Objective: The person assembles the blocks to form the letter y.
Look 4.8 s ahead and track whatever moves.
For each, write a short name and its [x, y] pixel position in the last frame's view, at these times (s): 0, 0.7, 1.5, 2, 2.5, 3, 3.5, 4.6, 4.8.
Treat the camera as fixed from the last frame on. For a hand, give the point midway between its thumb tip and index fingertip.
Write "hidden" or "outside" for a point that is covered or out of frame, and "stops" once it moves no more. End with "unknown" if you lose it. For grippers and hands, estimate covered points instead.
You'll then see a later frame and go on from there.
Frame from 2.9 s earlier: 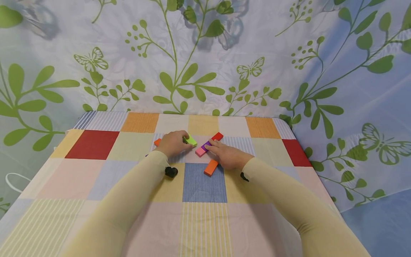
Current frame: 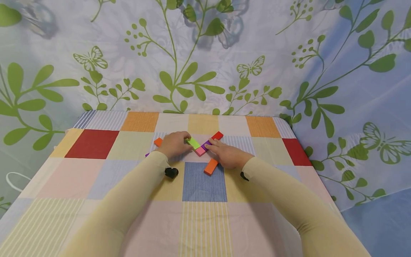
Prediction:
orange block: [159, 142] [159, 142] [162, 144] [163, 144] [162, 144] [162, 144] [162, 144] [168, 138] [171, 137]
left hand: [194, 144] [169, 143] [165, 146] [165, 146] [165, 147] [165, 147] [165, 147] [172, 141] [175, 139]

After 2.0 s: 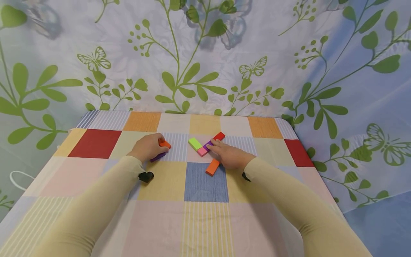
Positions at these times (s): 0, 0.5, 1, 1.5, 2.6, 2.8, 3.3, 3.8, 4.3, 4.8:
orange block: [165, 144] [165, 144] [165, 144] [165, 144] [171, 139] [173, 137] [179, 135] [183, 136] [183, 136] [186, 135]
left hand: [167, 146] [168, 147] [167, 147] [167, 147] [175, 141] [177, 139] [183, 138] [186, 138] stops

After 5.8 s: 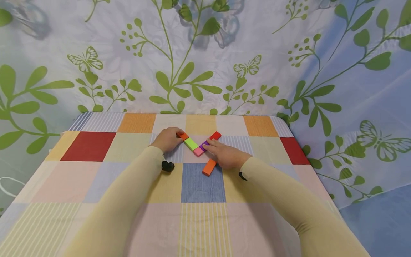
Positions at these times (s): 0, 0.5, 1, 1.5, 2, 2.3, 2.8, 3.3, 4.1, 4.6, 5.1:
left hand: [186, 138] [186, 138] [186, 138] [186, 138] [186, 138] [185, 138] [182, 136] [172, 140] [158, 152] [157, 159] [157, 160]

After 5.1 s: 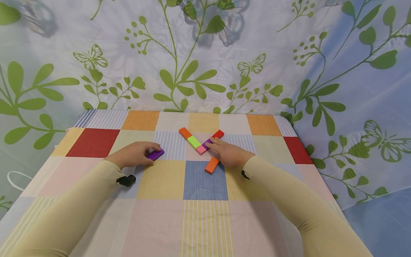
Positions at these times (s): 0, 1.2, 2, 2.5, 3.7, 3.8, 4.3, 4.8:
purple block: [155, 154] [176, 155] [191, 158] stops
left hand: [161, 158] [180, 159] [195, 161] [195, 161] [198, 160] [198, 160] [198, 160] [195, 152]

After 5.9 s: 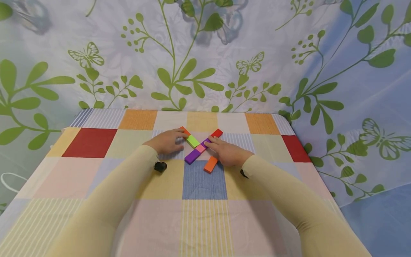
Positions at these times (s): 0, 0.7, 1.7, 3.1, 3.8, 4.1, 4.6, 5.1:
orange block: [210, 164] [210, 164] [210, 164] [209, 165] [208, 165] [198, 170] [180, 173] [179, 172]
right hand: [213, 149] [210, 149] [217, 140] [213, 171] [212, 172] [202, 176] [186, 182] [182, 185]

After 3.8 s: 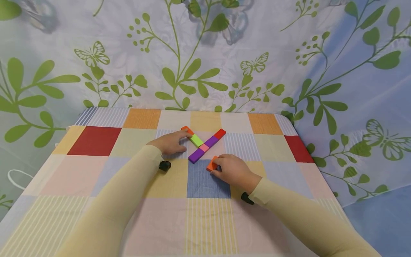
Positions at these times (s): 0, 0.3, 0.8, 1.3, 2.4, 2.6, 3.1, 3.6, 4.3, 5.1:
orange block: [212, 164] [202, 169] [185, 172] [184, 171] [185, 169] stops
right hand: [216, 171] [207, 175] [191, 181] [187, 184] [186, 188] [186, 187] stops

